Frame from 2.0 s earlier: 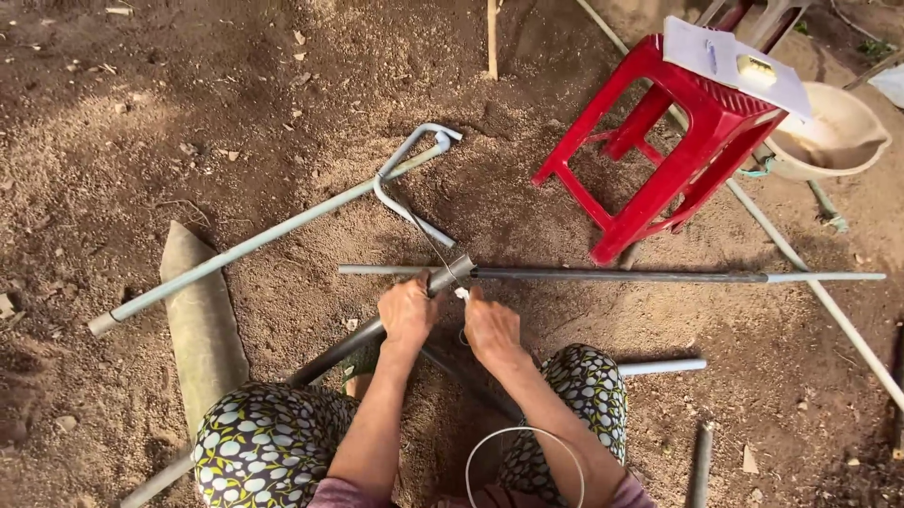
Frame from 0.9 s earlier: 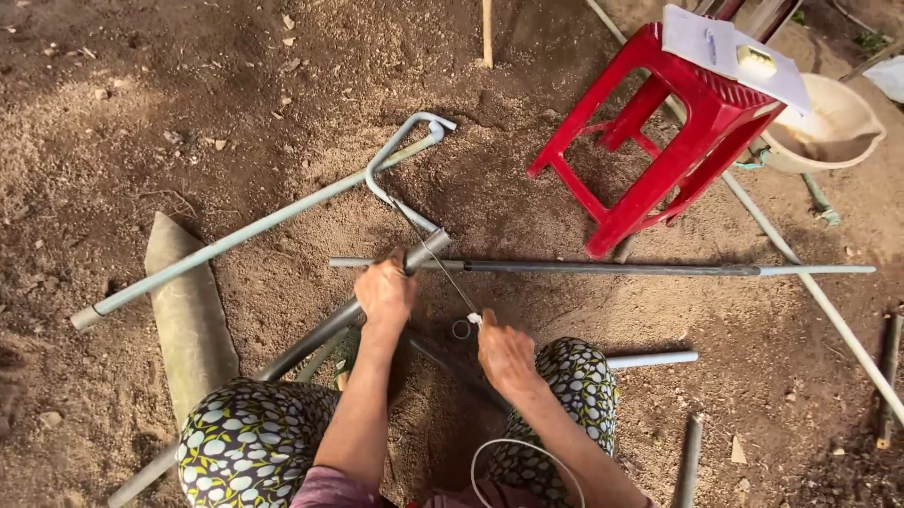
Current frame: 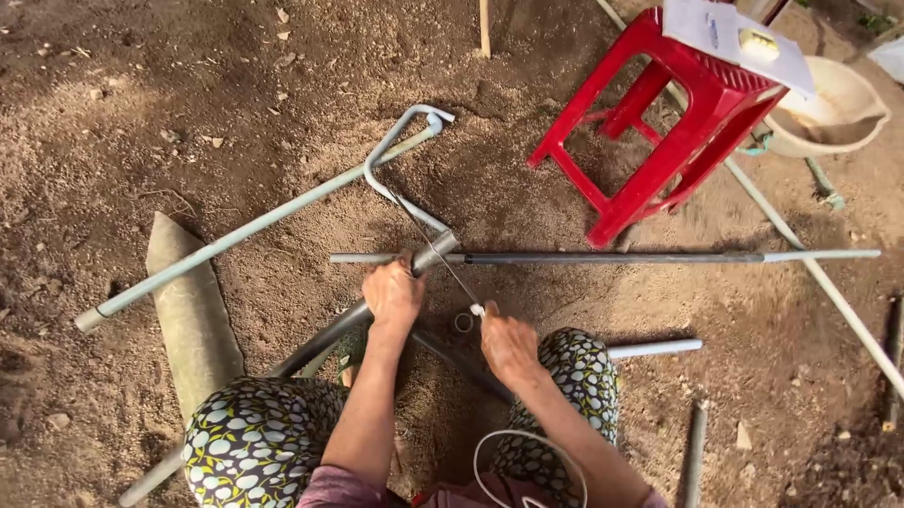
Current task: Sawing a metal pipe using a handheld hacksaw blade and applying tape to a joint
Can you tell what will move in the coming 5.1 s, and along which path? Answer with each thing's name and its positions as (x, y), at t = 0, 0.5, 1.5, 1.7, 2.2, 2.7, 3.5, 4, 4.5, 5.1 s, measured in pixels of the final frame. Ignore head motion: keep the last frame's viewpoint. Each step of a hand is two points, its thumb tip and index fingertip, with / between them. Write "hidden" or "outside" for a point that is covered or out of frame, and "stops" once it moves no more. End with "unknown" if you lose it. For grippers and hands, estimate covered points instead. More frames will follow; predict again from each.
long grey pipe: (308, 350) (320, 354) (307, 351) (294, 347) (300, 352) (293, 346) (308, 350) (312, 355) (309, 356) (268, 343)
hacksaw blade with white wrapped grip: (441, 255) (438, 245) (426, 239) (437, 257) (434, 256) (435, 255) (413, 223) (416, 229) (453, 276) (405, 249)
left hand: (420, 269)/(411, 266) (433, 280)/(422, 278) (416, 268)/(410, 260) (408, 263)/(399, 258) (407, 263)/(404, 261) (406, 258)/(402, 257) (425, 277)/(415, 273) (427, 285)/(420, 279) (420, 280)/(414, 274) (373, 258)/(353, 261)
right hand: (494, 323)/(493, 311) (490, 308)/(488, 299) (486, 306)/(483, 303) (498, 329)/(492, 322) (494, 329)/(488, 321) (491, 326)/(486, 315) (473, 292)/(469, 287) (473, 299)/(470, 293) (496, 345)/(501, 346) (461, 314)/(461, 308)

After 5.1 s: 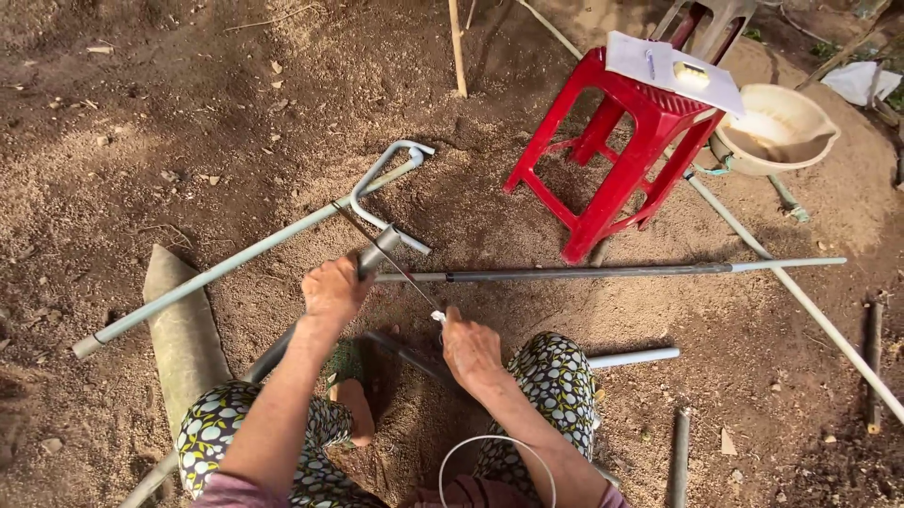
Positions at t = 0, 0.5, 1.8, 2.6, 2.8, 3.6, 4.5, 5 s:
long grey pipe: (268, 361) (259, 342) (245, 351) (270, 328) (267, 333) (230, 369) (277, 351) (282, 352)
hacksaw blade with white wrapped grip: (395, 267) (386, 234) (370, 263) (363, 244) (363, 247) (352, 242) (359, 240) (360, 237)
left hand: (366, 277)/(347, 280) (365, 257)/(359, 250) (355, 284)/(352, 285) (346, 262)/(337, 257) (346, 266)/(337, 258) (341, 266)/(333, 258) (361, 282)/(355, 271) (363, 282)/(355, 270)
right hand: (452, 324)/(452, 319) (449, 303)/(453, 297) (423, 318)/(428, 320) (424, 309)/(424, 304) (424, 307)/(425, 305) (415, 306)/(415, 297) (414, 299)/(416, 293) (412, 292)/(412, 289)

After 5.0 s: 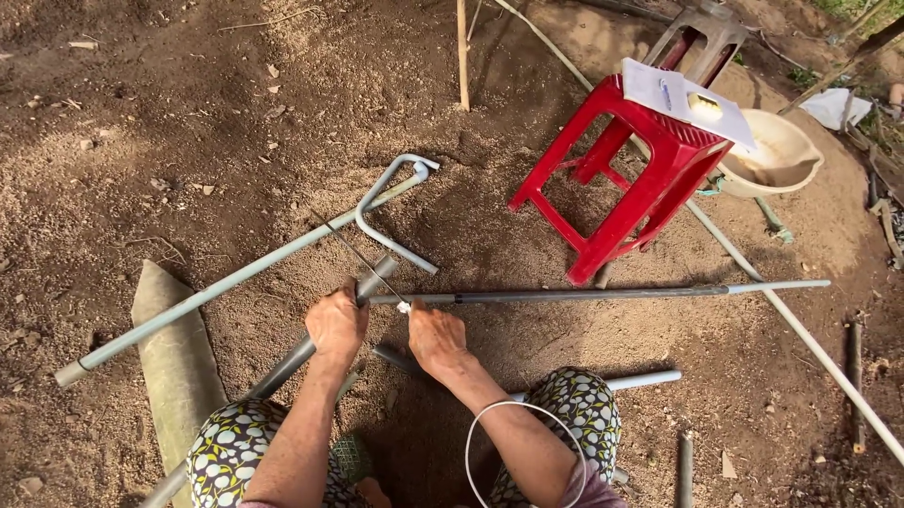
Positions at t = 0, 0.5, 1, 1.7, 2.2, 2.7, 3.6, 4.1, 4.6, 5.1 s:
hacksaw blade with white wrapped grip: (363, 260) (360, 251) (355, 247) (366, 262) (382, 265) (383, 264) (385, 270) (378, 267) stops
left hand: (363, 304)/(355, 291) (366, 299)/(359, 286) (361, 291)/(356, 286) (352, 292)/(347, 286) (362, 292)/(357, 283) (370, 299)/(365, 293) (363, 293)/(356, 293) (367, 295)/(362, 296) (369, 300)/(366, 300) (386, 312)/(378, 313)
right hand: (416, 317)/(415, 313) (417, 310)/(416, 308) (417, 306)/(413, 298) (428, 323)/(426, 318) (434, 323)/(433, 317) (439, 320)/(437, 313) (445, 330)/(444, 321) (438, 323)/(435, 320) stops

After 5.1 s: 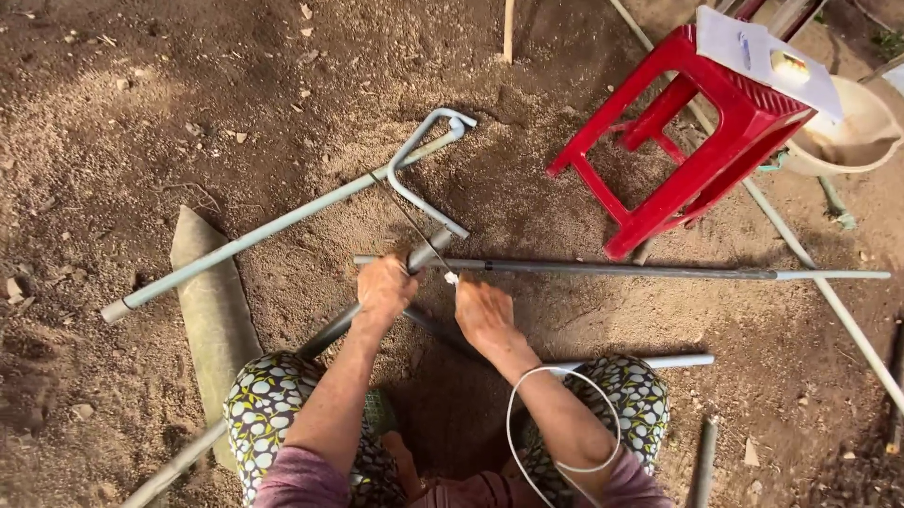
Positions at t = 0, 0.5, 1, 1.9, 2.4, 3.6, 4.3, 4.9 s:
long grey pipe: (308, 351) (312, 349) (311, 355) (298, 354) (288, 349) (309, 355) (298, 358) (302, 358)
hacksaw blade with white wrapped grip: (414, 227) (412, 225) (409, 224) (403, 226) (408, 233) (411, 228) (394, 216) (395, 220)
left hand: (416, 281)/(408, 280) (417, 280)/(413, 280) (406, 284)/(405, 284) (400, 276)/(399, 277) (392, 268)/(390, 267) (418, 282)/(419, 276) (404, 266)/(395, 264) (401, 275)/(400, 273)
right hand: (466, 292)/(463, 288) (461, 292)/(460, 284) (456, 290)/(459, 283) (454, 293)/(455, 283) (459, 301)/(458, 297) (458, 289)/(457, 283) stops

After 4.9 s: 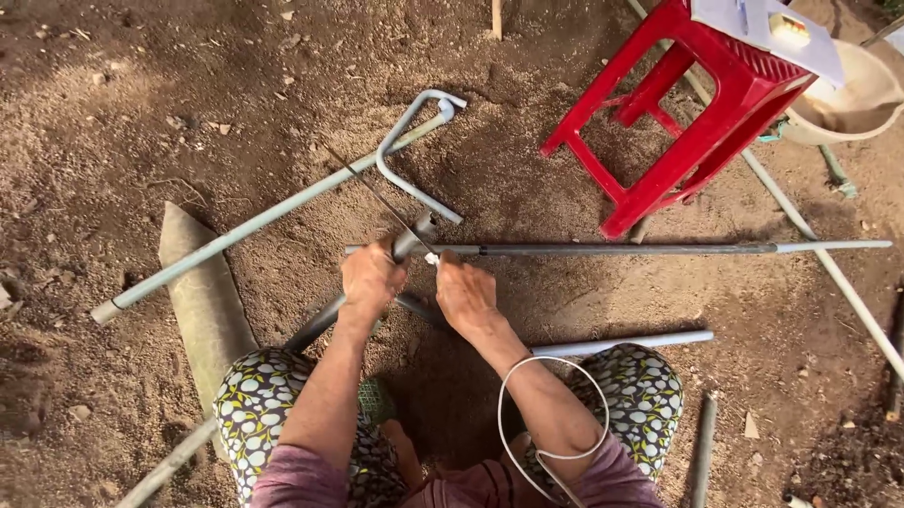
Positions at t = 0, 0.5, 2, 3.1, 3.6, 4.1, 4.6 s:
long grey pipe: (295, 346) (293, 347) (283, 342) (286, 313) (281, 313) (276, 330) (290, 343)
hacksaw blade with white wrapped grip: (384, 203) (391, 205) (404, 218) (399, 222) (386, 219) (391, 221) (404, 221)
left hand: (394, 260)/(392, 258) (404, 263)/(394, 259) (389, 250)/(383, 240) (371, 237)/(362, 225) (365, 237)/(358, 229) (375, 248)/(366, 242) (398, 260)/(404, 260)
right hand: (447, 270)/(444, 265) (449, 276)/(449, 271) (459, 279)/(458, 275) (458, 287)/(458, 286) (450, 292)/(450, 285) (453, 287)/(450, 281) (456, 285)/(456, 272)

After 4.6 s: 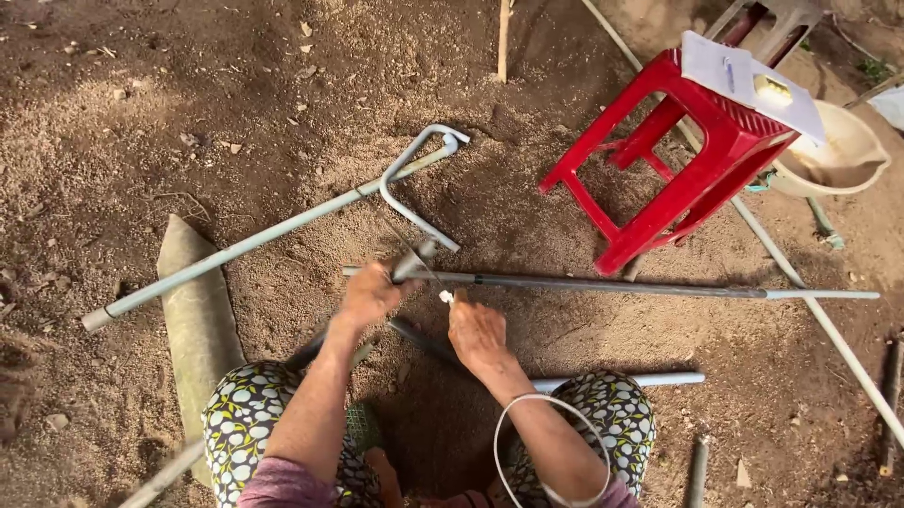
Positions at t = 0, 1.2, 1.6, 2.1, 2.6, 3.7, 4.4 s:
hacksaw blade with white wrapped grip: (411, 250) (447, 228) (429, 247) (429, 248) (430, 250) (421, 244) (428, 246)
left hand: (404, 286)/(409, 287) (427, 304)/(421, 287) (414, 295)/(410, 288) (409, 291)/(405, 283) (411, 289)/(405, 277) (406, 281)/(397, 269) (416, 282)/(405, 271)
right hand: (459, 313)/(459, 300) (478, 296)/(480, 284) (466, 307)/(470, 294) (464, 310)/(470, 296) (465, 311)/(470, 296) (470, 304)/(470, 312) (468, 312)/(471, 298)

